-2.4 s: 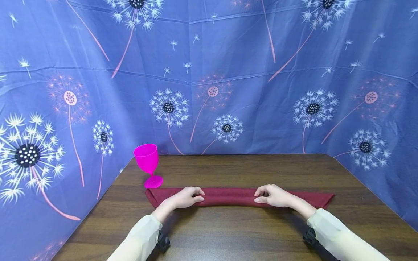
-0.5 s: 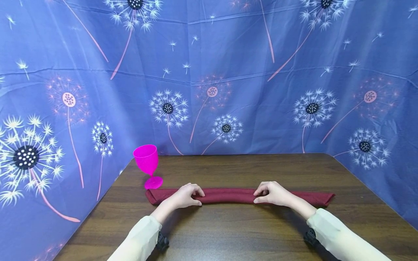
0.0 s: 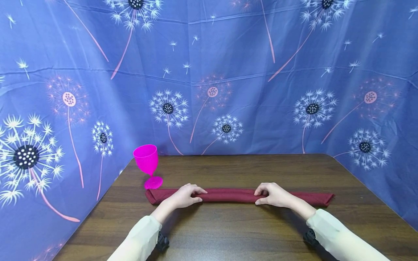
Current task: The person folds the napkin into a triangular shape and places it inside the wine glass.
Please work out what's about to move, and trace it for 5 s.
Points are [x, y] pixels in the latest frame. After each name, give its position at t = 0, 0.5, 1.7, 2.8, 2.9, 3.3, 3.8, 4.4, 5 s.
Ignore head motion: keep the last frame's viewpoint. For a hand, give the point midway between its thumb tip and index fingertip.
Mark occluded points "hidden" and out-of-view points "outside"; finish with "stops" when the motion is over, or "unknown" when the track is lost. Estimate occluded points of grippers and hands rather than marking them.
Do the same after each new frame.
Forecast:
right hand: [261, 202] [260, 200] [262, 204] [263, 203] [262, 203] [259, 202] [251, 202] [241, 202] [241, 207]

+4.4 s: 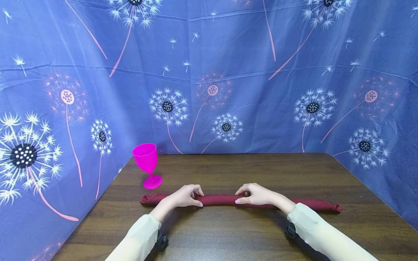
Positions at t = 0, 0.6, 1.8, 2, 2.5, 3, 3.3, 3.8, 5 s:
dark red cloth napkin: [231, 200] [230, 201] [230, 192] [230, 187] [230, 182] [229, 182] [229, 176] [230, 166] [229, 163]
left hand: [206, 203] [205, 203] [204, 194] [205, 191] [204, 187] [204, 183] [207, 180] [202, 175] [206, 170]
right hand: [241, 201] [241, 205] [240, 194] [241, 191] [241, 186] [240, 186] [239, 179] [241, 170] [237, 172]

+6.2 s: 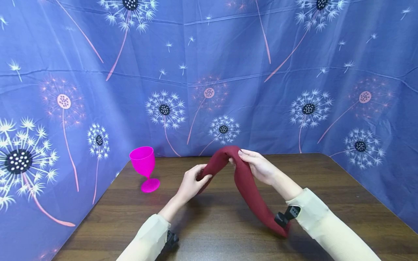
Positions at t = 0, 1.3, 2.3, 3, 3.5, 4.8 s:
dark red cloth napkin: [231, 152] [235, 149] [233, 162] [233, 163] [230, 162] [229, 162]
left hand: [214, 172] [217, 163] [227, 164] [227, 163] [227, 168] [234, 170]
right hand: [239, 154] [241, 141] [233, 143] [232, 138] [230, 134] [230, 131]

